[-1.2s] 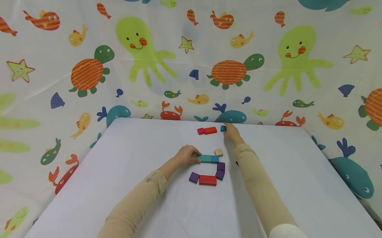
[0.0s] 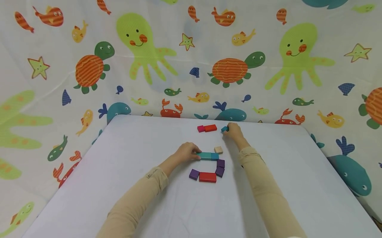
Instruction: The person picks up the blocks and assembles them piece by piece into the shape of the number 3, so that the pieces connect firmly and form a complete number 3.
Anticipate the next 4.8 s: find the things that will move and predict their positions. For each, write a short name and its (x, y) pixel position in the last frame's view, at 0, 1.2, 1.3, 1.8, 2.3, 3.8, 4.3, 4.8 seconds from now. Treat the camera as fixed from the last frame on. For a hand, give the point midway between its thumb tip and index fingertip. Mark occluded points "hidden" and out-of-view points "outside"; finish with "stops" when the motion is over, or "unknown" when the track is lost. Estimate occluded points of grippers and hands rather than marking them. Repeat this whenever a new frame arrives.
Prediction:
small blue square block: (224, 130) (218, 141) (217, 141) (216, 143) (214, 144) (213, 145) (214, 147) (214, 149)
right hand: (224, 130) (217, 142) (216, 143) (214, 144) (212, 144) (213, 144) (213, 146) (213, 148)

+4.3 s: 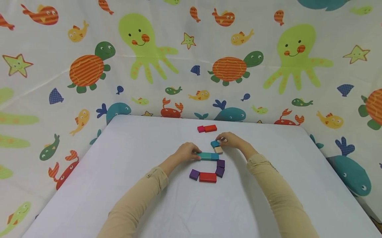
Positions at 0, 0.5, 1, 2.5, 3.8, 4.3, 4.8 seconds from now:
left hand: (198, 156) (197, 157) (197, 157) (197, 157) (196, 142) (194, 127) (195, 125)
right hand: (214, 143) (214, 145) (215, 145) (216, 144) (216, 134) (214, 128) (212, 127)

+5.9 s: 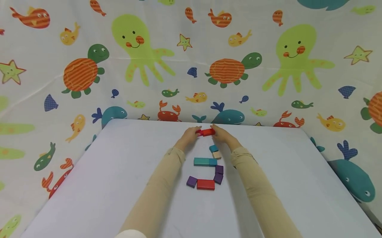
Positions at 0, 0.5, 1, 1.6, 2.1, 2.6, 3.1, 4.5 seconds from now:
small pink square block: (199, 133) (198, 134) (198, 134) (195, 137) (192, 137) (187, 140) (183, 146) (179, 144)
left hand: (198, 131) (197, 132) (197, 135) (193, 138) (190, 139) (186, 142) (181, 146) (176, 145)
right hand: (208, 130) (207, 132) (209, 134) (208, 134) (208, 135) (207, 136) (209, 139) (204, 137)

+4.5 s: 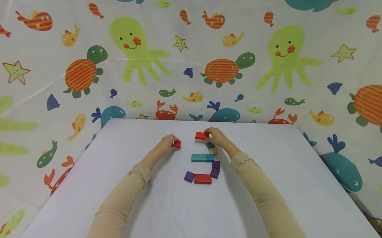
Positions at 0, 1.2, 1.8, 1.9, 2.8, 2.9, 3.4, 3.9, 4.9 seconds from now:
small pink square block: (177, 144) (178, 145) (178, 145) (179, 145) (182, 144) (183, 144) (184, 143) (188, 143) (189, 143)
left hand: (174, 145) (175, 148) (176, 147) (176, 147) (179, 146) (179, 146) (181, 145) (185, 146) (186, 146)

